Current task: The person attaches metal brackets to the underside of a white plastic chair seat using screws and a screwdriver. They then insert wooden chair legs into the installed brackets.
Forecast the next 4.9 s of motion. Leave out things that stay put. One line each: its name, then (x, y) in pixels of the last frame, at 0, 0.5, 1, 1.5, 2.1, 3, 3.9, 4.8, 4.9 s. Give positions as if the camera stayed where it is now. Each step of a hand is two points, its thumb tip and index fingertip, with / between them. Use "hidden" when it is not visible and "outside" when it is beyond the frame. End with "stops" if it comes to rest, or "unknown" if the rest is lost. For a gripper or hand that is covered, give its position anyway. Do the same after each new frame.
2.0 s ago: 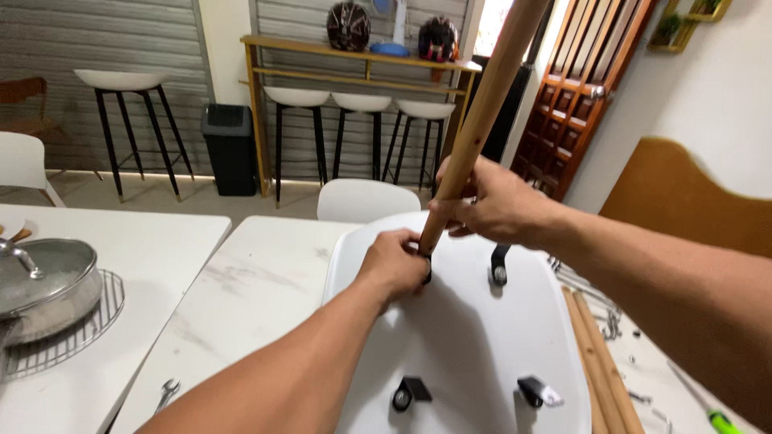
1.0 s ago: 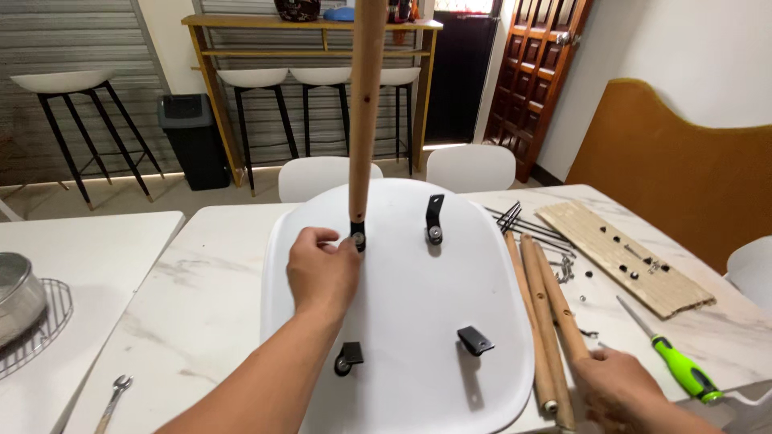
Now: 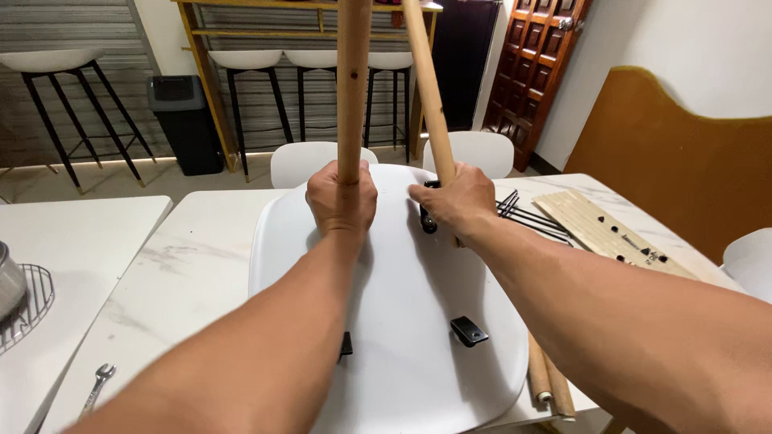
wooden chair leg: (352, 75) (326, 67) (325, 57) (331, 73) stops
wooden chair leg: (432, 108) (454, 100) (475, 146) (569, 54) (573, 55) (577, 47) (526, 42) (505, 50) (513, 55)
left hand: (362, 162)/(363, 184) (353, 161)/(353, 190) (353, 164)/(329, 165) (439, 200)/(424, 179) (446, 193)/(448, 187) (445, 195)/(448, 204) (444, 191)/(452, 203) (440, 198)/(449, 205) (439, 196)/(446, 203)
right hand: (412, 194)/(437, 194) (420, 193)/(437, 196) (492, 181)/(467, 185) (497, 110)/(509, 94) (491, 117)/(520, 98) (533, 38)/(525, 69) (487, 52)/(497, 69) (463, 74)/(482, 92) (466, 78)/(482, 97)

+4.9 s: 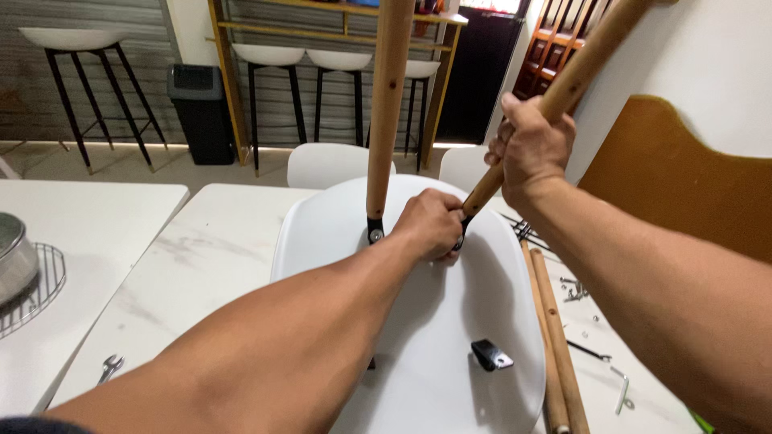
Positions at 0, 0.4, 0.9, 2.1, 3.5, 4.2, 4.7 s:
wooden chair leg: (388, 84) (388, 84) (388, 84) (388, 84) (391, 89) (328, 101) (317, 98)
wooden chair leg: (567, 87) (555, 102) (563, 108) (575, 113) (549, 98) (560, 110) (580, 123)
left hand: (463, 213)/(468, 220) (463, 220)/(467, 220) (455, 227)/(463, 229) (470, 213)/(469, 203) (413, 191)/(398, 201) (360, 168)/(372, 195) (378, 137)/(368, 148)
right hand: (503, 101)/(518, 120) (497, 107)/(510, 131) (497, 125)/(505, 146) (579, 71)/(568, 94) (459, 202)/(461, 203) (457, 207)/(466, 201) (494, 178)/(495, 161)

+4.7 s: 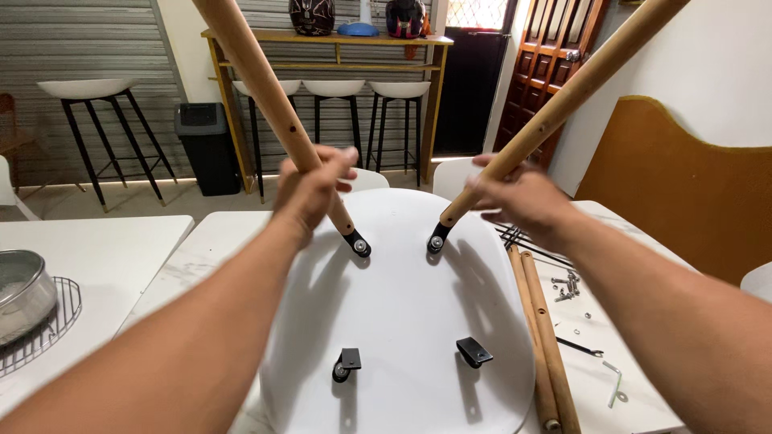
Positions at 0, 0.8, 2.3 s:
wooden chair leg: (285, 121) (290, 103) (309, 115)
wooden chair leg: (543, 123) (521, 94) (513, 103)
left hand: (356, 151)/(349, 162) outside/(311, 14) outside/(316, 18)
right hand: (468, 181)/(471, 165) (531, 32)/(521, 78) (523, 68)/(514, 86)

